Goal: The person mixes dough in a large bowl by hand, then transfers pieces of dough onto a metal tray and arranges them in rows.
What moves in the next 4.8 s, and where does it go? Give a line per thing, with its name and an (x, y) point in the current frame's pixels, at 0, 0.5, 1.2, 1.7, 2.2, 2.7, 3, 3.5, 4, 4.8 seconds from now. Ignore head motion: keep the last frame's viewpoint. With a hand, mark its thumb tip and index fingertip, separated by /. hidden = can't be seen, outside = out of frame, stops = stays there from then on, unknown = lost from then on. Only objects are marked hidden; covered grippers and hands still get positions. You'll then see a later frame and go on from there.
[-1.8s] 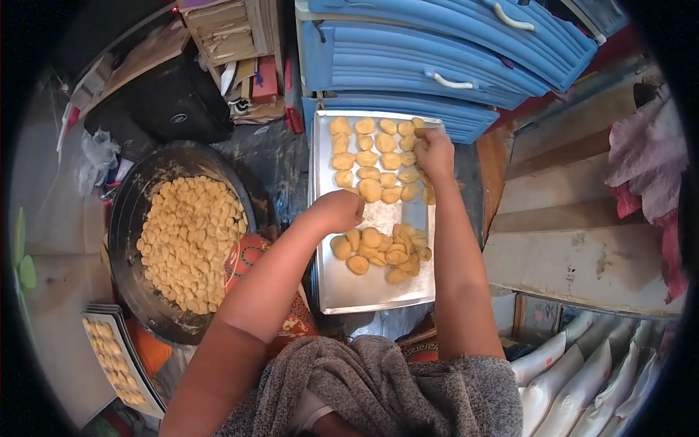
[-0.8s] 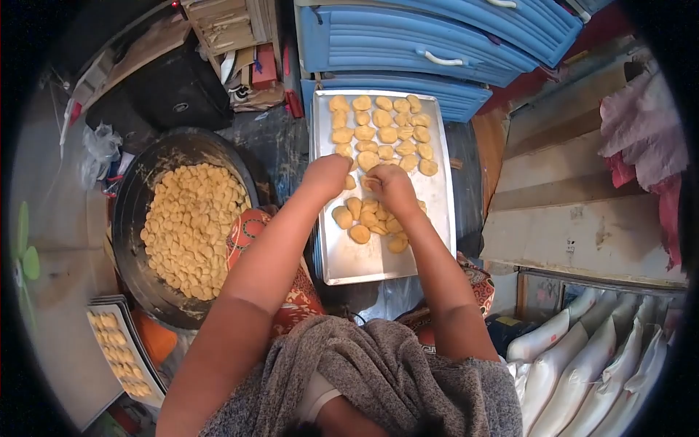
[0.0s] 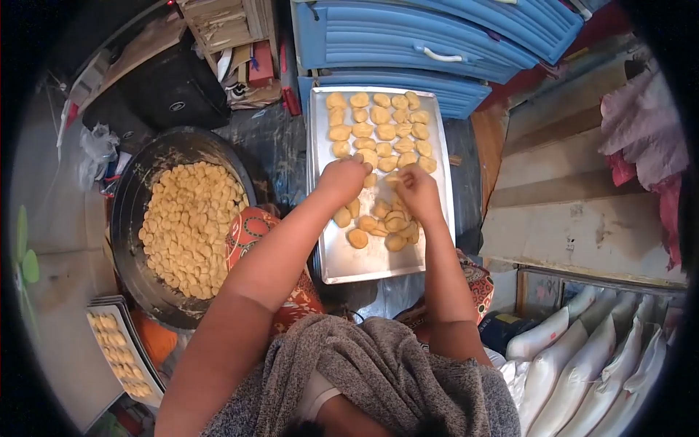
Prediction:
plump dough piece: (342, 216) hidden hidden hidden (341, 217) (341, 211) (343, 203) (349, 194) stops
narrow dough piece: (354, 206) (354, 206) (354, 206) (354, 206) (354, 206) (354, 206) (369, 195) stops
left hand: (357, 181)/(362, 175) (378, 191)/(388, 188) (387, 221)/(398, 216) (377, 199)/(381, 191) (336, 224)/(339, 210) (340, 216)/(340, 205) (338, 207)/(339, 196) (353, 202)/(353, 192) (390, 249)/(396, 232) (364, 230)/(365, 223)
right hand: (396, 186)/(398, 174) (400, 208)/(405, 198) (411, 187)/(410, 177) (428, 187)/(430, 183) (420, 187)/(427, 175) (365, 205)/(365, 195) (365, 202)/(374, 191) (398, 198)/(407, 190) (423, 206)/(423, 202) (417, 220)/(421, 207)

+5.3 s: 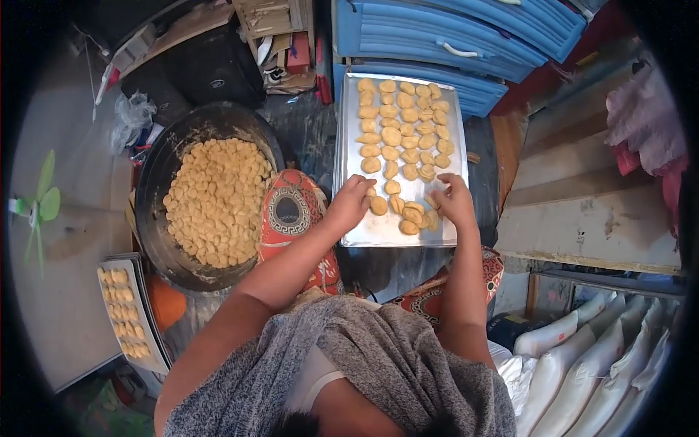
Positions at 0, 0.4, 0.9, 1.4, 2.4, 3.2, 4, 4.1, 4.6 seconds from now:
round dough piece: (378, 204) (378, 204) (378, 204) (378, 204) (378, 204) (373, 205) (376, 200) (374, 199) (367, 195)
left hand: (370, 199)/(374, 186) (370, 195)/(371, 185) (376, 191)/(378, 182) (385, 204)/(391, 189) (412, 212)/(415, 209) (361, 215)/(363, 210) (378, 205)/(372, 196) (383, 207)/(381, 195) (409, 209)/(410, 203)
right hand: (436, 188)/(440, 180) (446, 175)/(450, 168) (395, 194)/(400, 185) (419, 192)/(419, 182) (447, 196)/(451, 187) (386, 210)/(384, 199) (416, 231)/(415, 212) (412, 228)/(413, 209) (431, 213)/(436, 198)

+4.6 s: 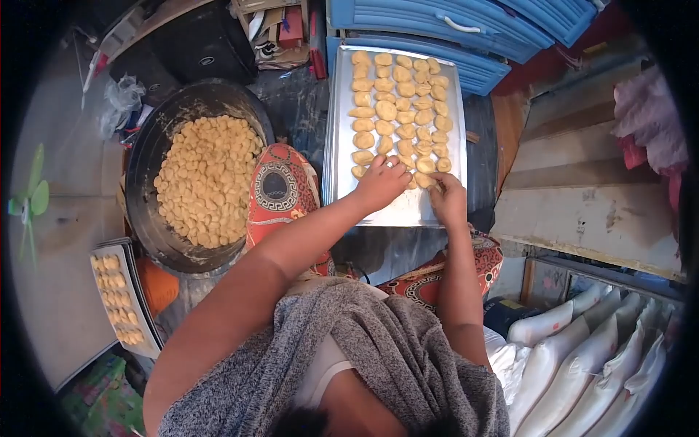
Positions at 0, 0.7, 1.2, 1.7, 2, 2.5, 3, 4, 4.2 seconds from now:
clump of dough pieces: hidden hidden hidden hidden hidden hidden (251, 181) (194, 208) (222, 220)
left hand: (404, 187)/(405, 180) (360, 183)/(360, 180) (297, 171)/(292, 162) (213, 195)/(208, 192) (223, 213)/(214, 209) (247, 201)/(231, 221) (258, 184)/(253, 172) (191, 215)/(185, 199) (217, 226)/(211, 208)
right hand: (427, 192)/(433, 176) (445, 188)/(451, 175) (380, 159)/(384, 140) (385, 144)/(393, 140) (364, 139)/(370, 137) (232, 212)/(221, 201) (233, 219)/(222, 208) (206, 211)/(208, 188) (256, 201)/(255, 196)

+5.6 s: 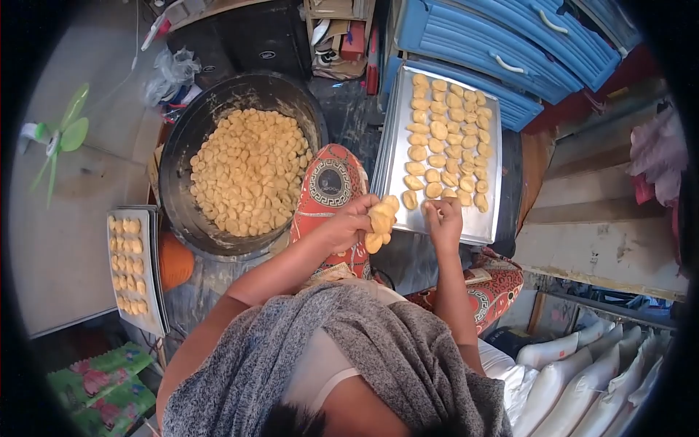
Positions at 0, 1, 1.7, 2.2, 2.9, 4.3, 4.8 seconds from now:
clump of dough pieces: (380, 223) (394, 230) (397, 228) (384, 235) (383, 176) hidden hidden
left hand: (377, 223)/(383, 209) (396, 225)/(406, 222) (404, 225)/(412, 228) (402, 221)/(408, 227) (400, 161)/(402, 165) (306, 102)/(297, 100) (426, 173)/(416, 144)
right hand: (427, 207)/(432, 203) (417, 232)/(423, 206) (460, 217)/(470, 206) (485, 215)/(491, 214) (490, 185)/(491, 175) (474, 183)/(483, 170) (481, 203)/(498, 194)

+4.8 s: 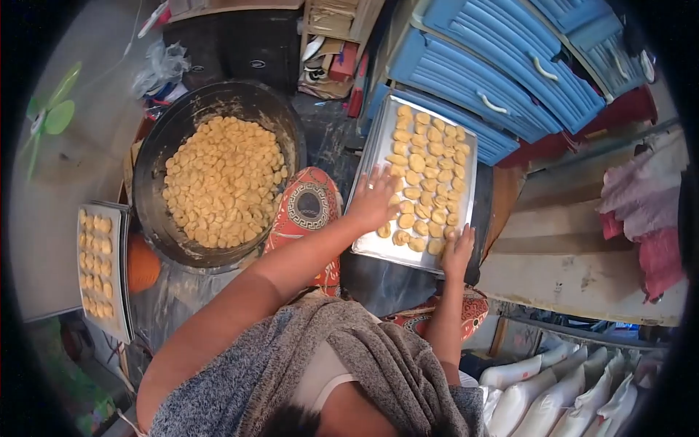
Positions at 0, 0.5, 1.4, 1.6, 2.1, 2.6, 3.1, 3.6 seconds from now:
left hand: (401, 205)/(395, 176) (371, 128)/(370, 132) (369, 144)/(373, 147) (374, 146)/(376, 147) (367, 144)/(369, 143) (370, 143)/(371, 143) (373, 139)/(374, 139) (378, 143)/(378, 146)
right hand: (451, 235)/(469, 227) (467, 233)/(470, 234) (471, 239)/(461, 242) stops

